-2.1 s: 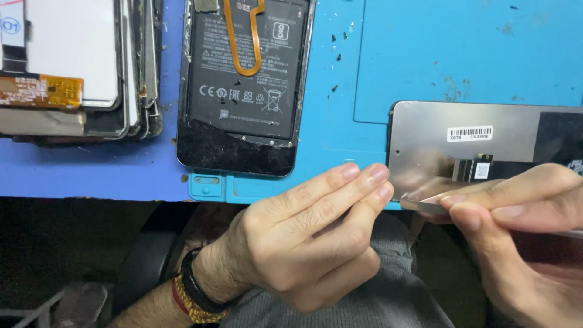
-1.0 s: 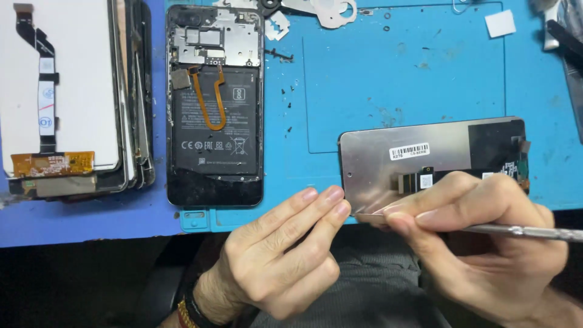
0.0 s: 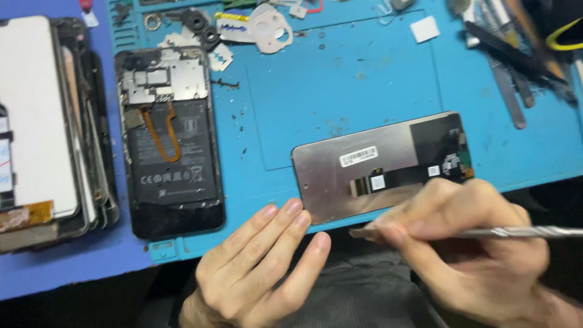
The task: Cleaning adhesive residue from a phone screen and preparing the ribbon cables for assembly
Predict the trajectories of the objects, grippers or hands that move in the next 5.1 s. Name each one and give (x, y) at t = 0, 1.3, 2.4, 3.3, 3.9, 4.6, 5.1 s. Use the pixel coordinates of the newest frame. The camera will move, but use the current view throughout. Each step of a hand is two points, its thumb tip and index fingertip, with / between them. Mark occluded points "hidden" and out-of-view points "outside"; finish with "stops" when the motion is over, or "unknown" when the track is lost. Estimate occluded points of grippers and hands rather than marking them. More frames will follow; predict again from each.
metal scraper tool: (492, 233) outside (556, 131) stops
gray cleaning cloth: hidden hidden hidden outside outside (555, 298) (400, 275)
black glove with yellow cuff: (560, 23) (560, 23) (560, 23) (560, 23) outside (553, 32) (553, 32)
left hand: (314, 244)/(324, 241) (376, 228)/(374, 209) (376, 240)/(380, 236) (359, 252)/(373, 235) (361, 255)/(376, 239) outside/(468, 319) (397, 301)/(386, 282)
right hand: (383, 229)/(414, 227) outside outside outside outside (515, 283)/(521, 288) (440, 292)/(424, 252)

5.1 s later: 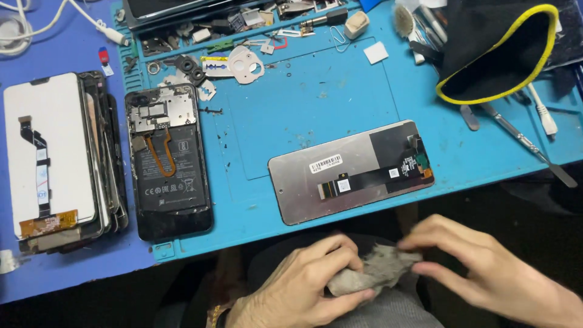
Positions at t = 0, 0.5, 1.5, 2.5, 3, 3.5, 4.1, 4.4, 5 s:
phone screen with ribbon cable: (352, 172) (352, 172) (352, 172) (344, 167) (332, 166) (338, 172) (342, 170) (347, 176) (347, 176)
gray cleaning cloth: (375, 271) (365, 257) (361, 267) (450, 237) (466, 209) (485, 178) (517, 187) (448, 182) (416, 145)
left hand: (369, 292)/(359, 276) (360, 269)/(360, 264) (359, 257)/(360, 252) (311, 190)/(321, 177) (431, 198)/(450, 169) (423, 251)/(426, 250) (339, 213)/(324, 190) (361, 215)/(374, 197) (383, 223)/(393, 208)
right hand: (415, 287)/(400, 249) (389, 250)/(386, 251) (385, 266)/(389, 277) (427, 248)/(433, 224) unknown

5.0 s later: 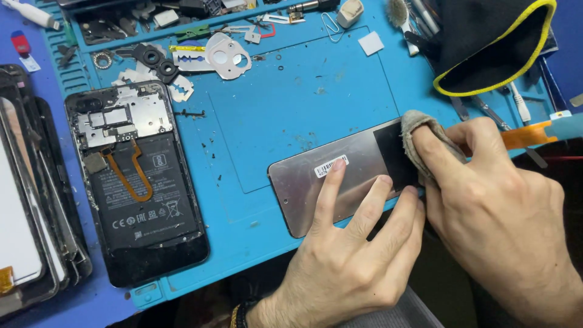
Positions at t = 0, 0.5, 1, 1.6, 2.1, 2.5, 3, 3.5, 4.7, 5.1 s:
gray cleaning cloth: (423, 139) (428, 186) (437, 208) (453, 214) (431, 201) (405, 208) (399, 209) (389, 210) (336, 233) (333, 234)
left hand: (415, 228)/(417, 209) (413, 227)/(413, 209) (414, 235)/(400, 237) (328, 267)/(325, 241) (310, 247)/(319, 236) (307, 243)/(316, 237) (295, 254)/(305, 246) (276, 264)/(292, 267) (259, 293)/(281, 278) (252, 301)/(278, 278)
right hand: (433, 171)/(416, 127) (426, 192)/(422, 181) (443, 215)/(429, 207) (474, 222)/(445, 201) (472, 206)/(432, 198) (445, 216)/(406, 207) (445, 209)/(398, 205) (431, 207)/(394, 208) (378, 253)/(344, 239) (377, 255)/(338, 237)

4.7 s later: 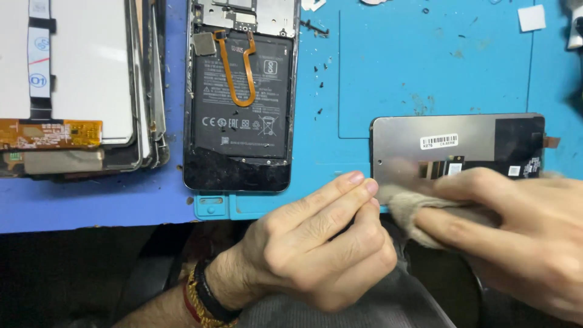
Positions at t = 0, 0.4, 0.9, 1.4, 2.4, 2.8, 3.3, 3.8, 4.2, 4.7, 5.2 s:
gray cleaning cloth: (412, 211) (410, 211) (393, 212) (400, 212) (421, 199) (400, 231) outside (540, 167) (449, 158) (413, 160) (397, 162)
left hand: (373, 237)/(372, 234) (358, 244)/(361, 233) (376, 245)/(362, 232) (392, 232)/(369, 232) (390, 244)/(365, 239) (380, 245)/(355, 250) (399, 221)/(405, 218) (454, 197)/(470, 173) (437, 213)/(442, 190) (422, 222)/(425, 198) (413, 223)/(416, 204)
right hand: (456, 246)/(423, 219) (455, 247)/(418, 216) (440, 218)/(401, 220) (443, 224)/(397, 207) (463, 222)/(426, 197) (419, 248)/(398, 238) (528, 237)/(495, 208) (570, 194)/(523, 157) (494, 167)/(446, 158) (455, 170)/(418, 168) (440, 189)/(407, 169)

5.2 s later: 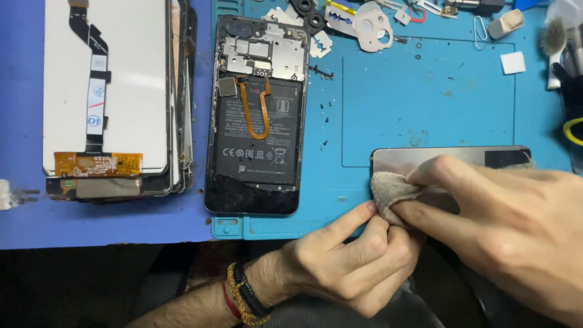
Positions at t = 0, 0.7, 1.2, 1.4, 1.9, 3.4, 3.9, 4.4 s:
gray cleaning cloth: (394, 191) (382, 186) (384, 176) (388, 160) (384, 172) (394, 151) (485, 166) (573, 181)
left hand: (406, 248)/(410, 231) (410, 249)/(403, 239) (408, 255)/(402, 249) (404, 257)/(404, 240) (404, 254)/(408, 242) (417, 257)/(421, 233) (432, 247)/(440, 234) (518, 246)/(528, 230)
right hand: (432, 217)/(403, 198) (421, 208)/(396, 208) (421, 221)/(387, 194) (412, 188)/(398, 171) (413, 211)/(389, 188) (416, 176)/(402, 164) unknown

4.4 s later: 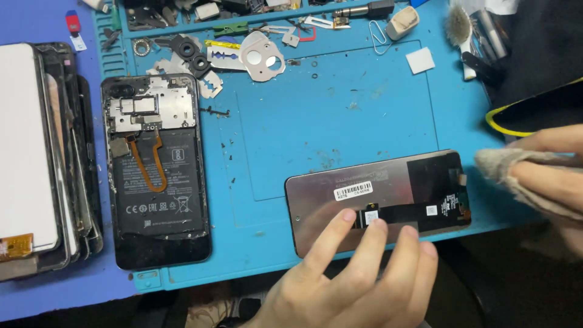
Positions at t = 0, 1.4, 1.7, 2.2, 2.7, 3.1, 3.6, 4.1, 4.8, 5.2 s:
gray cleaning cloth: (510, 171) (460, 156) (471, 156) (384, 175) (362, 183) (309, 190) (337, 189) (435, 165) (495, 154) (463, 156)
left hand: (425, 265)/(429, 247) (421, 226)/(414, 233) (423, 230)/(415, 234) (398, 250)/(412, 232) (377, 267)/(405, 238) (370, 268)/(395, 252) (368, 266)/(396, 243) (413, 260)/(425, 237) (428, 242)/(436, 228) (431, 236)/(437, 223)
right hand: (524, 195)/(489, 163) (510, 161)/(442, 165) (514, 163)/(459, 162) (416, 178)/(374, 172) (407, 183)/(376, 197) (334, 207)/(318, 197) (385, 195)/(340, 198) (451, 161)/(431, 167) (562, 166)/(478, 158) (517, 156)/(465, 167)

